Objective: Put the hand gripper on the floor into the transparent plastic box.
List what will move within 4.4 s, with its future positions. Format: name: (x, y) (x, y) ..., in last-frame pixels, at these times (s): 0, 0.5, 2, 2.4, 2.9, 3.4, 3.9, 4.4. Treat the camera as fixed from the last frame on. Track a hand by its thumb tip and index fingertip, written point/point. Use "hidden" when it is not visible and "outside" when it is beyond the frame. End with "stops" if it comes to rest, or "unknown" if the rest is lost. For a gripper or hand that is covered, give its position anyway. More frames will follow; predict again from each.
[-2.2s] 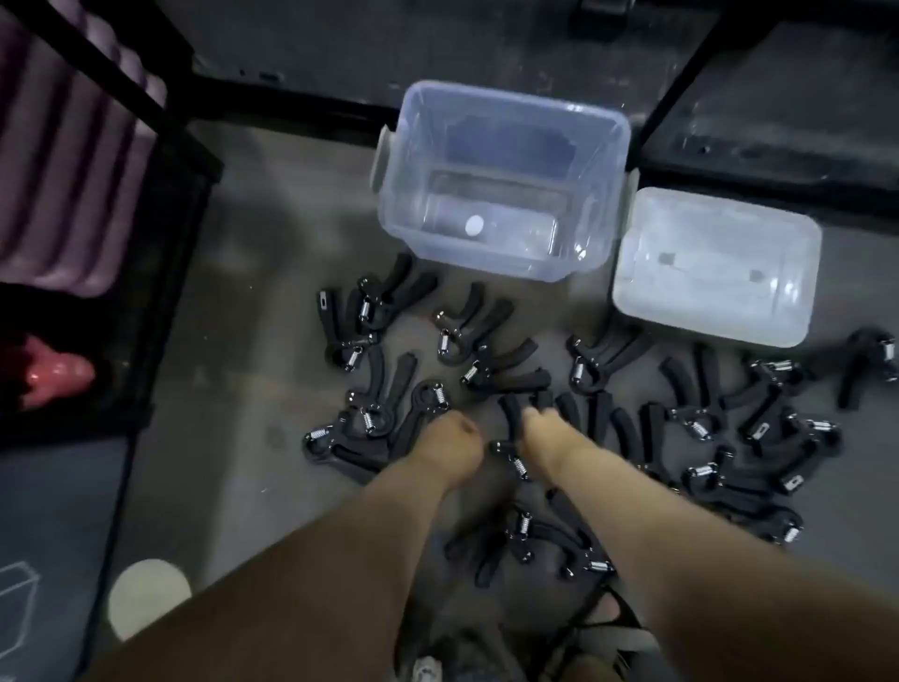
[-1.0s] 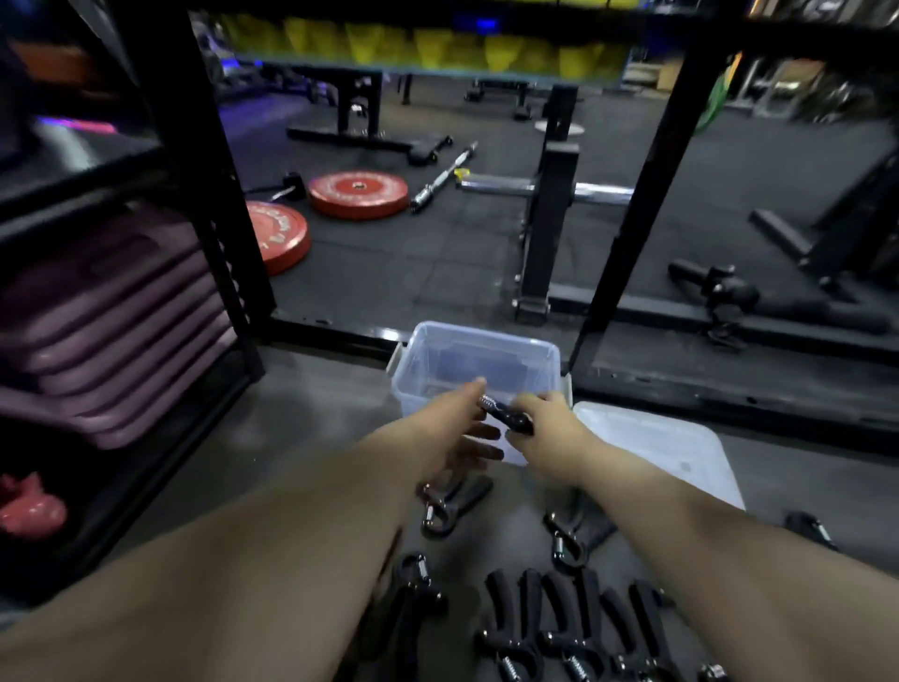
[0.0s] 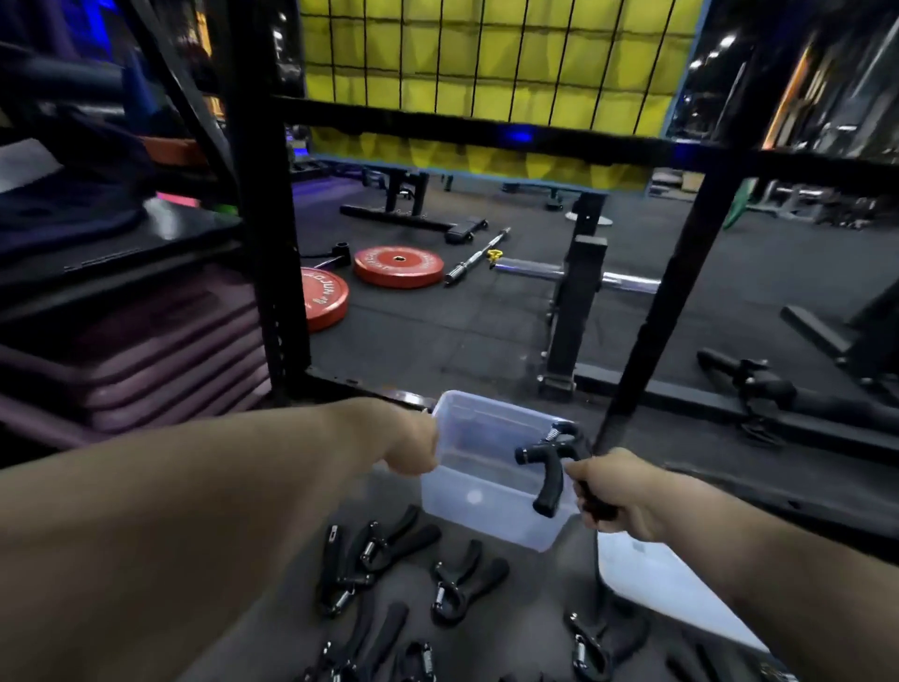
transparent plastic box: (503, 468) (506, 477) (534, 531) (541, 533) (540, 530) (533, 535) (537, 543) (526, 563)
black hand gripper: (559, 464) (534, 443) (471, 491) (453, 481) (446, 559) stops
black hand gripper: (464, 584) (464, 584) (464, 584) (464, 584) (464, 584) (464, 584) (434, 624) (457, 661)
left hand: (431, 456)/(417, 464) (449, 445)/(436, 410) (428, 476)/(437, 452) (428, 480)/(436, 449) (430, 487)/(437, 463) (418, 516)/(424, 476) (419, 512)/(422, 469) (408, 552)/(419, 503)
right hand: (572, 476)/(580, 480) (547, 461)/(554, 460) (481, 539)/(486, 549) (477, 533)/(470, 533) (481, 526)/(470, 526) (489, 670)/(471, 652) (467, 648)/(452, 605) (494, 675)/outside

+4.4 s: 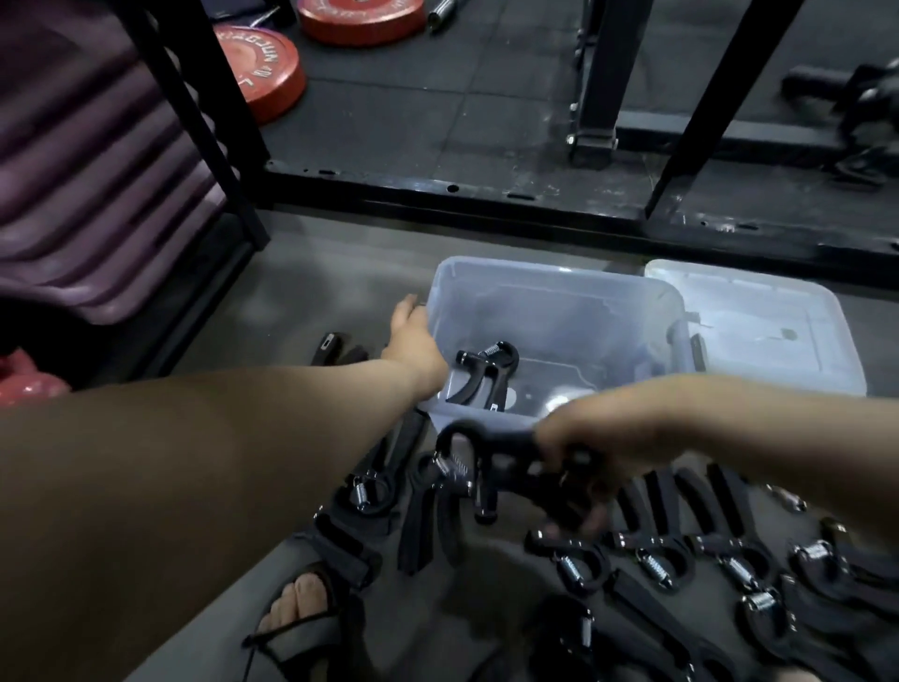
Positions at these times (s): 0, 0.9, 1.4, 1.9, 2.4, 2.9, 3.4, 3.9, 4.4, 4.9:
transparent plastic box: (558, 352) (551, 360) (551, 362) (549, 361) (550, 360) (521, 357) (472, 338) (491, 341) stops
black hand gripper: (506, 464) (545, 389) (535, 386) (536, 381) (540, 386) (520, 358) stops
black hand gripper: (643, 415) (643, 415) (643, 415) (643, 415) (643, 415) (643, 415) (643, 415) (618, 434) (628, 436) (730, 323)
left hand: (428, 353)/(433, 298) (421, 352)/(415, 316) (427, 346)/(413, 320) (420, 339)/(414, 326) (419, 341)/(415, 327) (390, 339)/(387, 320) (361, 328)/(357, 302) (375, 311)/(366, 301) (378, 316)/(369, 304) (384, 318)/(375, 303)
right hand: (549, 466)/(529, 494) (577, 422)/(565, 424) (538, 404)/(556, 380) (504, 392)/(568, 387) (573, 438)/(567, 421) (583, 325)/(565, 317) (659, 431)/(665, 399) (634, 431)/(626, 403) (643, 447)/(640, 413) (728, 303)/(741, 330)

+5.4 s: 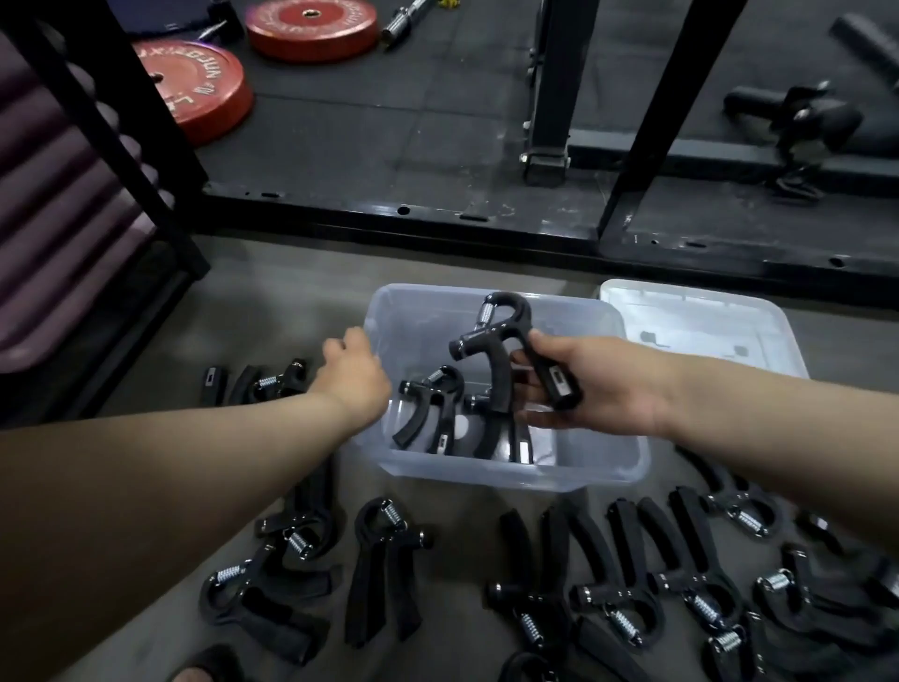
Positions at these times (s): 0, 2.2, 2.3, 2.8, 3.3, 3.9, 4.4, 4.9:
transparent plastic box: (501, 387) (513, 382) (513, 383) (512, 382) (496, 376) (473, 355) stops
black hand gripper: (511, 352) (441, 406) (440, 406) (435, 404) (430, 401) (416, 372) stops
black hand gripper: (385, 562) (385, 562) (385, 562) (385, 562) (385, 562) (385, 562) (385, 559) (403, 547)
left hand: (371, 362)/(360, 351) (378, 354)/(381, 303) (379, 354)/(383, 305) (374, 368)/(379, 305) (364, 375)/(364, 306) (338, 344)/(342, 287) (338, 355)/(341, 291) (338, 346)/(341, 283)
right hand: (526, 335)/(512, 353) (471, 435)/(460, 425) (462, 428)/(459, 419) unknown

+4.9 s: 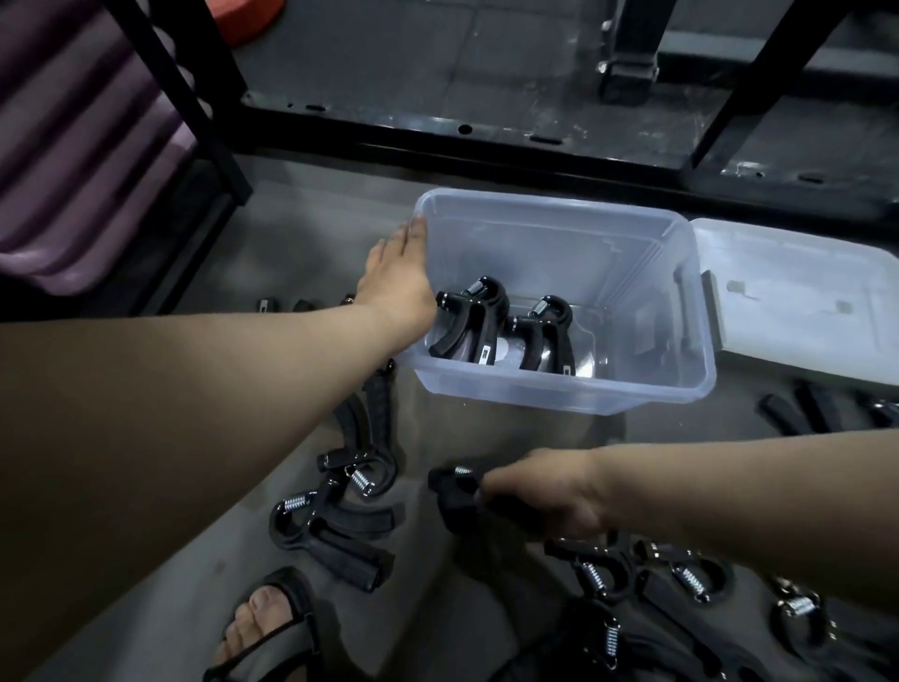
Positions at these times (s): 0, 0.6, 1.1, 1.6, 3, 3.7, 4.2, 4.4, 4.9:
transparent plastic box: (559, 300) (559, 302) (561, 287) (559, 283) (558, 282) (543, 286) (524, 293) (521, 290) (528, 287)
black hand gripper: (478, 495) (588, 254) (574, 297) (552, 316) (548, 315) (525, 317) stops
black hand gripper: (344, 319) (344, 319) (344, 319) (344, 319) (344, 319) (344, 319) (344, 319) (344, 319) (324, 308)
left hand: (407, 282)/(410, 210) (408, 275)/(413, 209) (417, 261)/(419, 193) (421, 259)/(419, 193) (420, 259)/(419, 192) (404, 266)/(415, 199) (331, 274)/(328, 271) (315, 296)/(316, 299) (373, 350)/(375, 349)
right hand: (473, 508)/(484, 511) (619, 301)/(545, 287) (553, 302)/(550, 314) (567, 327)/(575, 321) (565, 313)/(568, 312) (680, 282)/(690, 206) (641, 284)/(657, 212) (632, 279)/(643, 214) (635, 273)/(632, 223)

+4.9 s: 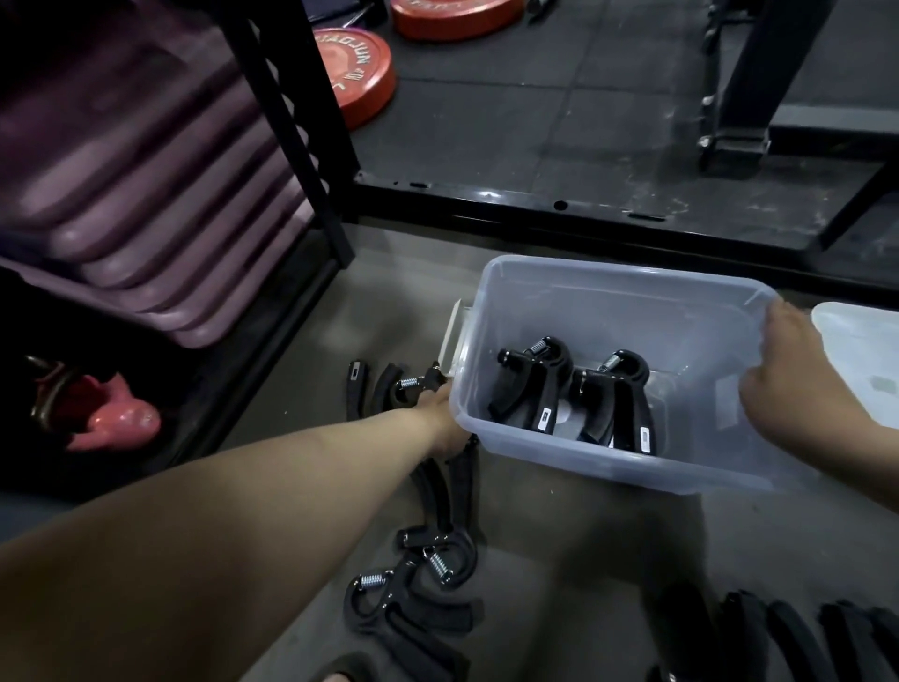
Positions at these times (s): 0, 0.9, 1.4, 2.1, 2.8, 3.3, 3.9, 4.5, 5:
transparent plastic box: (629, 373) hidden hidden (618, 377) (613, 374) (609, 373) (608, 371) (606, 371) (618, 373)
black hand gripper: (428, 394) hidden hidden (454, 284) (556, 349) (551, 377) (550, 374) (549, 365) (455, 352)

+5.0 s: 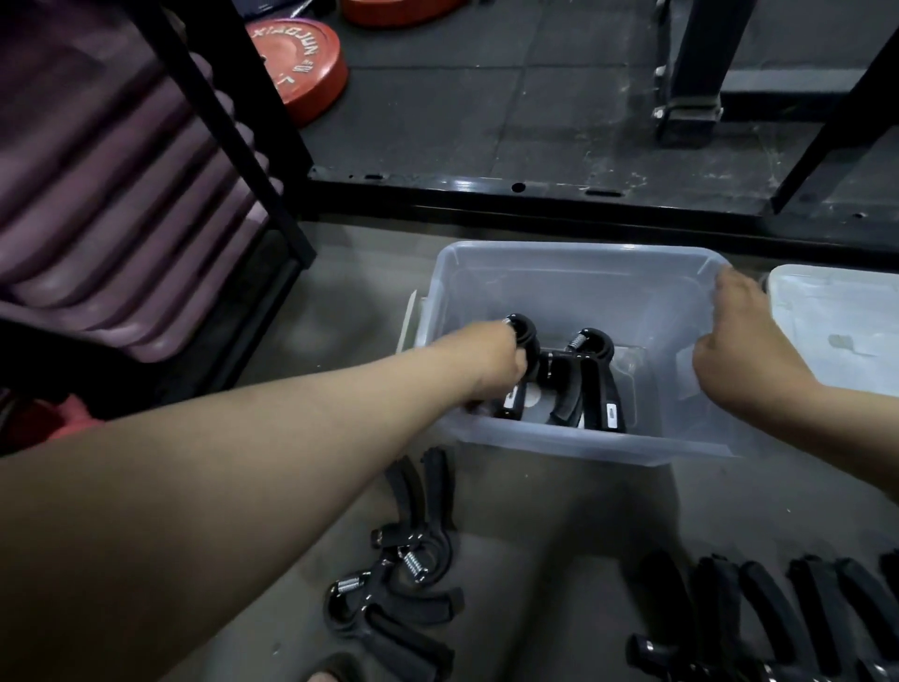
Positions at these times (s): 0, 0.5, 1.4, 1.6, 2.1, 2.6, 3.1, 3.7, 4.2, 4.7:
transparent plastic box: (579, 352) (570, 340) (466, 325) (453, 326) (459, 328) (467, 327) (459, 325) stops
black hand gripper: (317, 408) (317, 408) (325, 442) (332, 442) (204, 326) (461, 284) (478, 371) (504, 368) (493, 301) (472, 298)
left hand: (524, 349)/(501, 363) (295, 387)/(292, 379) (339, 446)/(313, 409) (345, 445)/(304, 412) (216, 315)/(197, 334) (462, 260)/(449, 246) (463, 368)/(462, 358) (504, 385)/(484, 364) (488, 281)/(487, 293) (495, 301)/(477, 301)
right hand: (715, 336)/(713, 271) (680, 327)/(692, 282) (586, 311)/(607, 240) (583, 311)/(601, 236) (587, 309)/(600, 234) (586, 310)/(599, 233) (587, 310)/(601, 234) (579, 313)/(599, 233) (585, 312)/(599, 232) (577, 311)/(598, 233)

